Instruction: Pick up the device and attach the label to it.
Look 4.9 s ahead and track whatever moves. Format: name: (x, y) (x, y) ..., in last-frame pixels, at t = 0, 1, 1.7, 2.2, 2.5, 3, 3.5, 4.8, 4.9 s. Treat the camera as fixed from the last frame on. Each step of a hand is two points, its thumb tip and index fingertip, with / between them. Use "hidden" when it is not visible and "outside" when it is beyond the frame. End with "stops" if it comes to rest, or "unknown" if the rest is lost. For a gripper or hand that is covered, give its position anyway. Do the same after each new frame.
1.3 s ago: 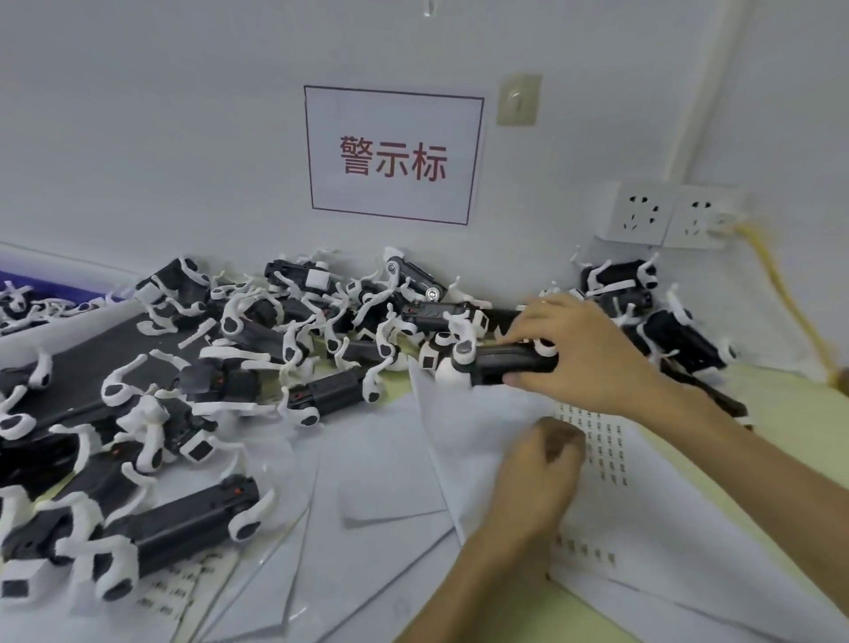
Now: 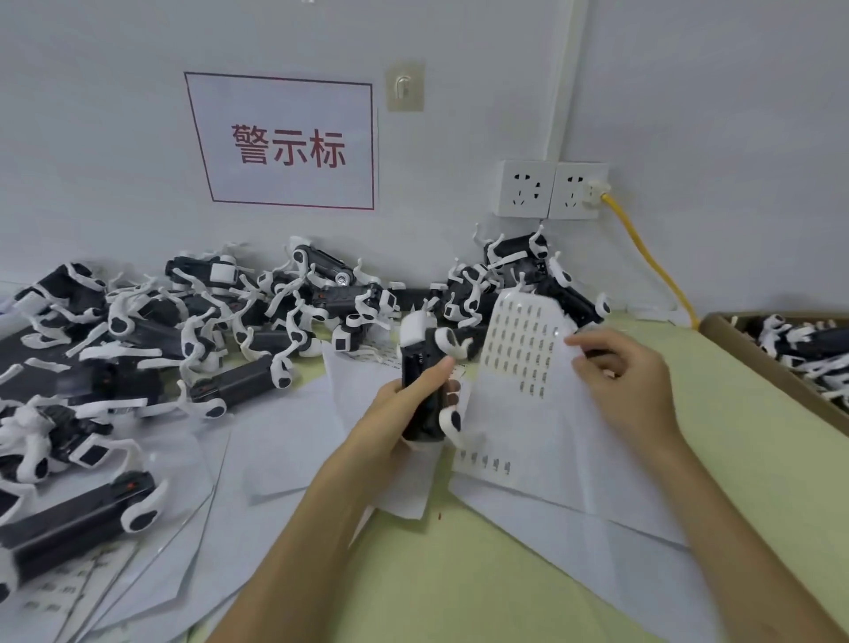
black and white robot dog toy: (424, 381) (436, 388) (439, 394) (443, 397) (442, 397) (445, 398) (435, 393) (407, 371) (406, 371)
sheet of small labels: (515, 381) (477, 350) (477, 355) (480, 356) (479, 356) (479, 356) (474, 354) (486, 366) (486, 366)
folded white paper: (610, 517) (547, 419) (547, 428) (558, 441) (558, 442) (557, 442) (555, 438) (542, 469) (542, 469)
left hand: (460, 362)/(464, 393) (469, 374)/(485, 374) (473, 377)/(490, 384) (475, 380)/(491, 386) (471, 377)/(491, 387) (480, 381)/(494, 392) (467, 369)/(478, 388) (418, 339)/(450, 360) (418, 337)/(451, 359)
right hand: (581, 361)/(570, 341) (481, 400)/(485, 378) (490, 402)/(497, 399) (489, 406)/(501, 403) (489, 405)/(503, 403) (487, 406)/(501, 407) (487, 405)/(489, 390) (514, 394)/(481, 353) (510, 396)/(480, 354)

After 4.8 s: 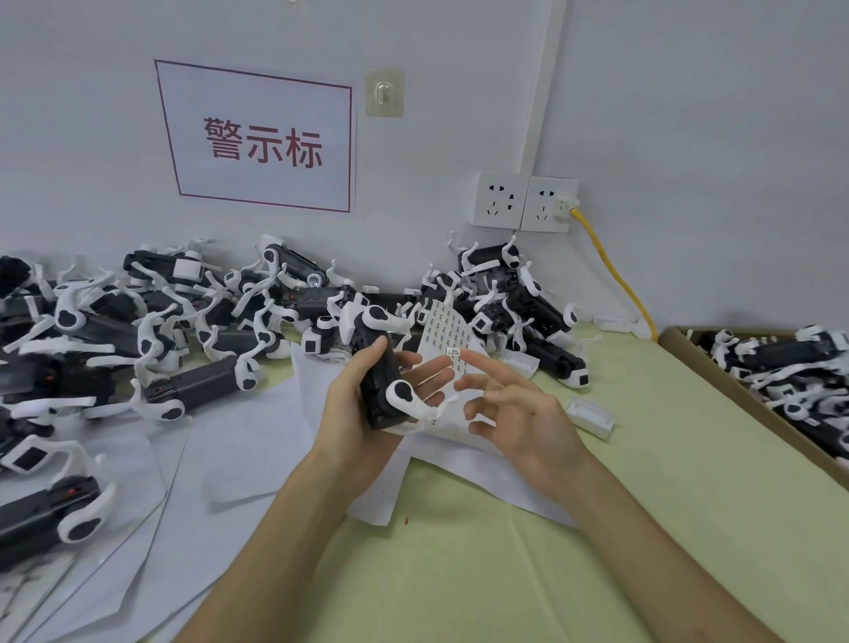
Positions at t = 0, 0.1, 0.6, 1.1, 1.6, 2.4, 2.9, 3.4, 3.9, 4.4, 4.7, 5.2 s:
black and white robot dog toy: (378, 373) (377, 372) (380, 371) (404, 379) (407, 380) (482, 324) (461, 400) (432, 378) (447, 384) stops
small white label: (452, 353) (453, 352) (467, 370) (473, 380) (467, 379) hidden hidden (467, 377) stops
left hand: (390, 341)/(422, 363) (390, 338)/(422, 361) (392, 336)/(426, 361) (424, 356)/(451, 382) (428, 349)/(446, 368) (399, 372)/(415, 371) (477, 398)/(474, 390) (449, 389)/(456, 379) (463, 400)/(462, 366) (467, 404)/(459, 362) stops
right hand: (484, 398)/(452, 356) (480, 399)/(451, 358) (485, 384)/(469, 371) (475, 382)/(480, 381) (466, 379)/(469, 375) (516, 346)/(535, 326) (500, 359)/(496, 337) (471, 373)/(469, 370) (475, 370)/(469, 371) (474, 369)/(472, 371) (475, 370)/(472, 374) (474, 376)/(478, 386)

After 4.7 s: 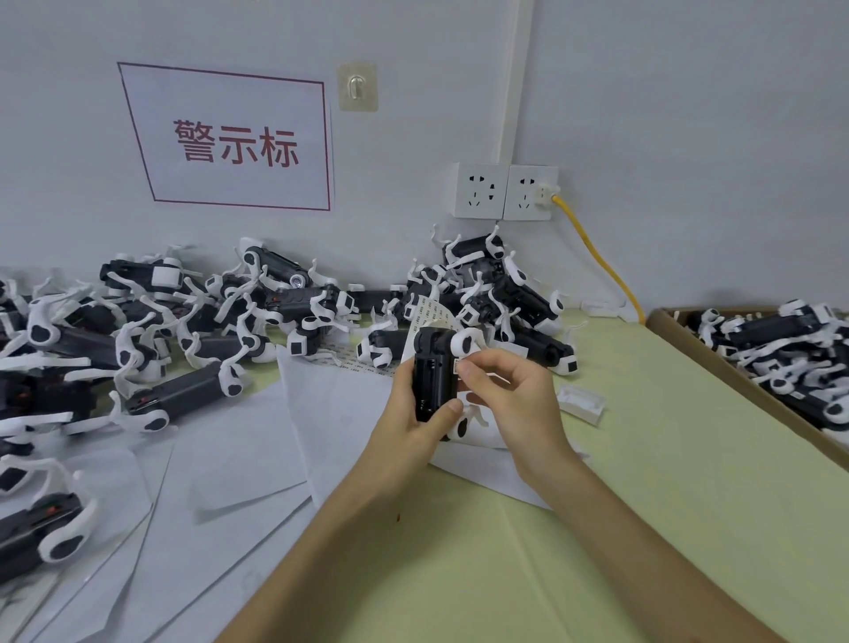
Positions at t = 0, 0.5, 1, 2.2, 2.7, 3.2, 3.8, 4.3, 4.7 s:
black and white robot dog toy: (435, 379) (438, 382) (438, 381) (438, 398) (436, 396) (445, 401) (462, 397) outside hidden
sheet of small labels: (430, 317) (430, 317) (430, 317) (430, 317) (430, 317) (430, 317) (430, 317) (430, 317) (468, 383)
small white label: (456, 366) (458, 369) (452, 362) hidden hidden (468, 388) hidden hidden hidden
left hand: (452, 400)/(441, 357) (455, 404)/(446, 361) (453, 398)/(457, 369) (438, 380)/(455, 384) (444, 377)/(455, 383) (456, 405)/(465, 399) (398, 355)/(431, 374) (409, 394)/(388, 367) (408, 411)/(413, 403)
right hand: (460, 363)/(458, 367) (460, 368)/(465, 379) (454, 361)/(453, 382) (449, 379)/(469, 398) (449, 379)/(467, 397) (465, 361)/(458, 339) (505, 376)/(492, 390) (654, 323)/(604, 315) (481, 391)/(471, 392)

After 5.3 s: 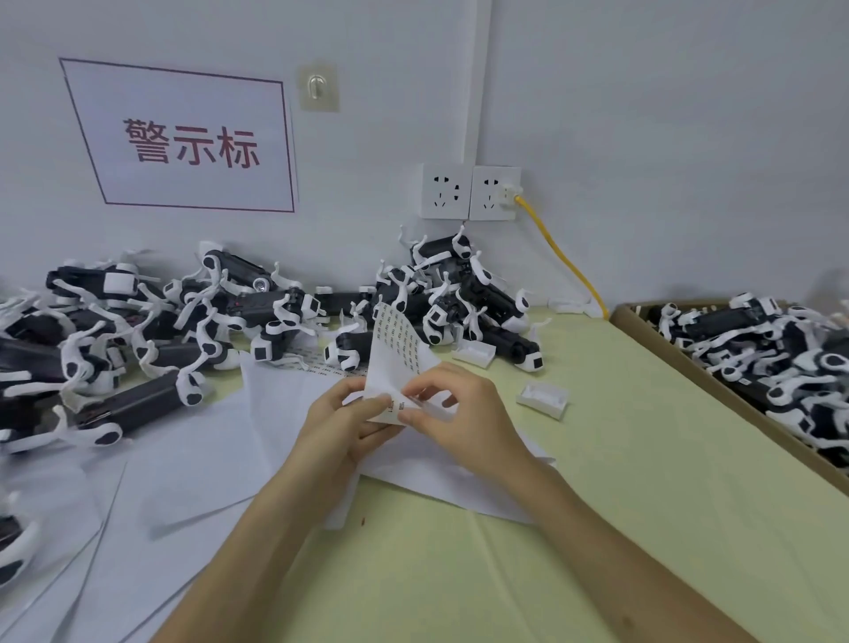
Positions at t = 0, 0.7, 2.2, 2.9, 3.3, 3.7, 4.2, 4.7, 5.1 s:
small white label: hidden (398, 406) (399, 367) (406, 386) (406, 396) (402, 370) (411, 368) hidden hidden
black and white robot dog toy: (353, 349) (353, 349) (353, 349) (353, 349) (353, 349) (353, 349) (375, 345) (357, 303) (449, 372)
left hand: (388, 400)/(390, 388) (388, 389)/(382, 390) (393, 382)/(408, 375) (393, 399)/(417, 400) (378, 399)/(405, 396) (366, 387)/(339, 351) (356, 350)/(362, 357) (323, 325)/(342, 332) (386, 391)/(401, 398)
right hand: (400, 413)/(405, 395) (404, 410)/(401, 400) (439, 393)/(400, 372) (412, 388)/(409, 380) (416, 397)/(415, 397) (412, 392)/(401, 374) (426, 380)/(409, 370) (466, 327)/(453, 332) (468, 341)/(452, 345)

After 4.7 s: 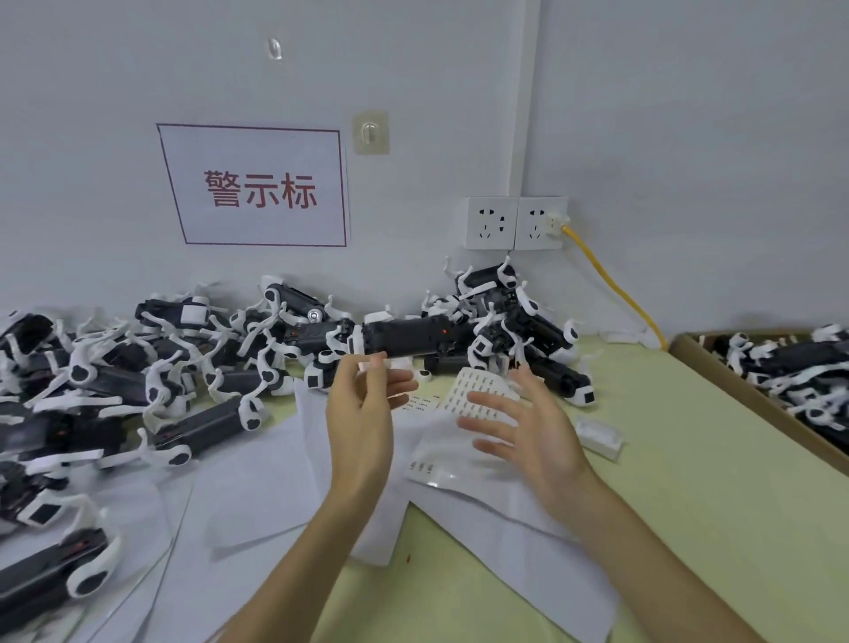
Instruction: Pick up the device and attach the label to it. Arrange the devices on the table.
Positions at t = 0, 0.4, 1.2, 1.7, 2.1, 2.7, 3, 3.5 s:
black and white robot dog toy: (405, 337) (495, 406) (510, 392) (657, 357) (595, 345) stops
black and white robot dog toy: (318, 337) (318, 337) (318, 337) (318, 337) (318, 337) (279, 348) (260, 349) (278, 371)
left hand: (372, 359)/(390, 365) (432, 425)/(447, 433) (403, 427)/(412, 413) (423, 447)/(439, 440) (425, 457)/(444, 446) (394, 472)/(389, 464) (404, 473)/(407, 462) (407, 468)/(408, 457)
right hand: (513, 363)/(499, 366) (515, 376)/(498, 378) (521, 389)/(535, 365) (661, 360)/(702, 383) (525, 305)/(546, 274) (261, 339)/(298, 302) (283, 336)/(306, 290) (344, 352)/(355, 307)

